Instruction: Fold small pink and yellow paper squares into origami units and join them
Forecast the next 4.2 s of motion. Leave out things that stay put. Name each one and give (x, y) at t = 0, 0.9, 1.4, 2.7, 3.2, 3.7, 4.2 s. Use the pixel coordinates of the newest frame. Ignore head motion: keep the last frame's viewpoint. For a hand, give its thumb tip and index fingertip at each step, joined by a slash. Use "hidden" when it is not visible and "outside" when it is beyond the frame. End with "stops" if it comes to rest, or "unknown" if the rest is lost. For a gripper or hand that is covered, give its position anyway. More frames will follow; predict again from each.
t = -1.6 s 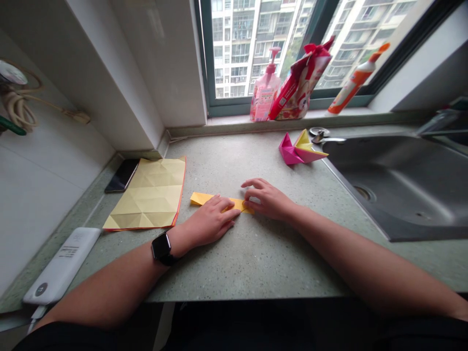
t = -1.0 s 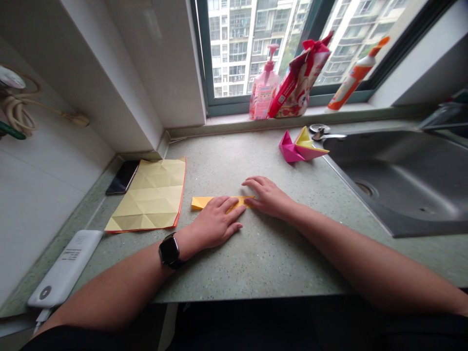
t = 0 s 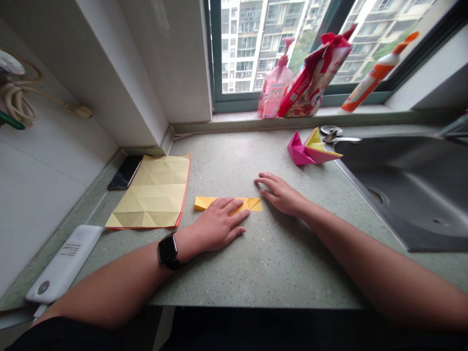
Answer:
golden yellow folded paper: (228, 201) (228, 201) (223, 201) (237, 203) (236, 195) (239, 191) (239, 190)
left hand: (246, 230)/(249, 213) (245, 230)/(247, 216) (244, 232)/(249, 209) (219, 216)/(216, 221) (224, 209)/(229, 207) (227, 211)/(233, 205) (230, 210)/(235, 202)
right hand: (259, 192)/(252, 183) (257, 194)/(254, 181) (250, 206)/(248, 210) (248, 223)/(239, 222) (248, 207)/(240, 208) (246, 219)/(233, 208) (246, 219)/(235, 211)

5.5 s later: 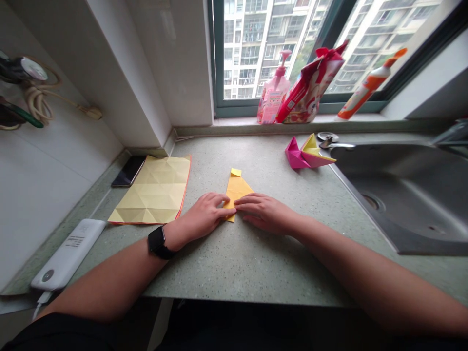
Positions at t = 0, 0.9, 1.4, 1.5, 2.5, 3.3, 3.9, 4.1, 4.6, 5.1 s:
golden yellow folded paper: (237, 191) (237, 193) (237, 190) (236, 190) (238, 194) (243, 198) (241, 196) (240, 194) (236, 197) (234, 193)
left hand: (225, 216)/(235, 216) (224, 223)/(223, 225) (232, 227)/(236, 214) (232, 225)/(235, 216) (228, 224)/(230, 220) (228, 229)/(236, 219) (222, 212)/(230, 206) (215, 201)/(220, 205) (210, 188)/(206, 171) (239, 228)/(234, 218)
right hand: (243, 218)/(232, 214) (244, 218)/(233, 216) (244, 218)/(231, 209) (244, 218)/(231, 210) (254, 191)/(247, 189) (257, 189)/(253, 186) (256, 194)/(251, 187) (258, 183)/(252, 181) (257, 187)/(253, 182) (247, 207)/(239, 207)

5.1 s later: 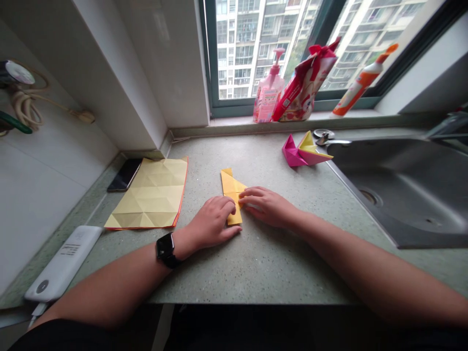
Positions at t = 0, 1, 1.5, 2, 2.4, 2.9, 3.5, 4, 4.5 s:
left hand: (238, 229)/(234, 219) (231, 209)/(231, 211) (229, 209)/(231, 209) (228, 214)/(234, 214) (228, 216)/(235, 214) (226, 225)/(222, 228) (229, 226)/(232, 216) (231, 224)/(237, 209) (222, 213)/(223, 211)
right hand: (246, 207)/(238, 208) (244, 212)/(233, 210) (243, 215)/(232, 216) (243, 215)/(232, 215) (244, 213)/(233, 213) (244, 214)/(234, 213) (245, 213)/(234, 212) stops

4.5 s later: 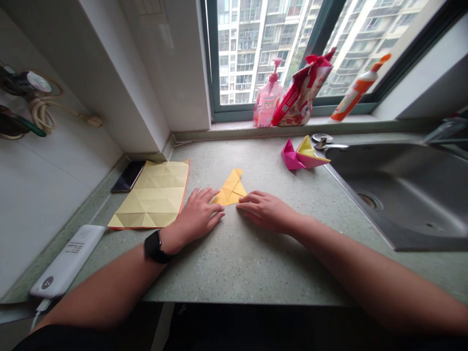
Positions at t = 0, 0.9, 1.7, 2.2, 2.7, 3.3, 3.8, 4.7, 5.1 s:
golden yellow folded paper: (232, 191) (225, 193) (228, 198) stops
left hand: (222, 214)/(223, 212) (215, 207)/(210, 193) (227, 224)/(234, 211) (233, 230)/(241, 215) (237, 232)/(241, 214) (241, 232)/(243, 211) (241, 232)/(241, 214) stops
right hand: (244, 214)/(236, 212) (263, 201)/(248, 195) (249, 203)/(246, 207) (248, 202)/(246, 205) (248, 201)/(247, 205) (246, 202)/(248, 203) (242, 208)/(241, 190) (253, 197)/(248, 182) (242, 207)/(239, 190)

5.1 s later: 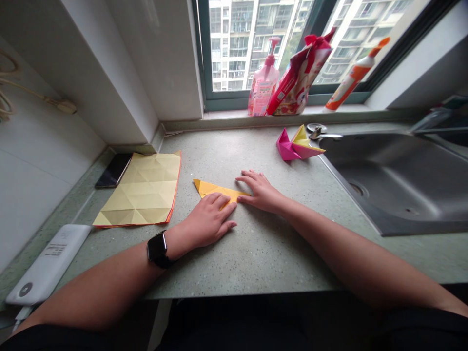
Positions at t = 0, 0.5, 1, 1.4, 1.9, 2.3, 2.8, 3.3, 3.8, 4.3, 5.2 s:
golden yellow folded paper: (219, 192) (219, 192) (222, 196) (233, 202) (238, 202) (239, 202) (237, 197) (234, 195) (230, 202) (235, 205) (231, 196)
left hand: (237, 224)/(237, 208) (235, 224)/(236, 208) (218, 205)/(210, 197) (224, 212)/(224, 205) (225, 210)/(228, 202) (226, 208)/(230, 198) (230, 210)/(228, 179) (228, 212)/(226, 174) (227, 215)/(229, 181) (233, 219)/(231, 191) (227, 201)/(222, 207)
right hand: (237, 199)/(234, 182) (243, 196)/(242, 177) (251, 178)/(245, 176) (244, 185)/(238, 184) (242, 185)/(239, 184) (240, 193)/(238, 180) (240, 191)/(238, 174) (239, 192)/(236, 175) (237, 208)/(233, 172) (243, 235)/(227, 188) (238, 237)/(228, 193)

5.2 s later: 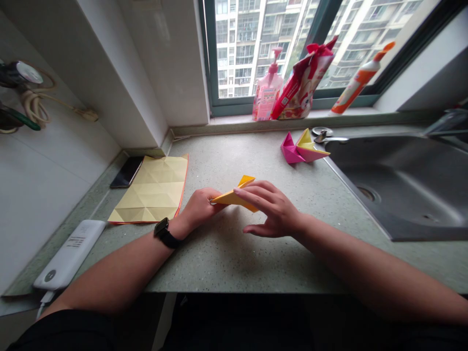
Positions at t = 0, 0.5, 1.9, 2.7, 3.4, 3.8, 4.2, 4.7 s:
golden yellow folded paper: (235, 196) (231, 184) (239, 194) (236, 191) (236, 193) (235, 194) (236, 196) (241, 198)
left hand: (231, 202)/(226, 208) (229, 198)/(231, 200) (234, 208)/(236, 207) (227, 204)/(238, 186) (238, 229)/(246, 207) (241, 233)/(250, 208) (242, 236)/(250, 213) (243, 238)/(249, 212)
right hand: (242, 235)/(232, 192) (242, 198)/(236, 180) (245, 198)/(242, 169) (241, 203)/(231, 203) (244, 202)/(233, 193) (239, 197)/(230, 187) (234, 189)/(224, 177) (215, 186)/(211, 168)

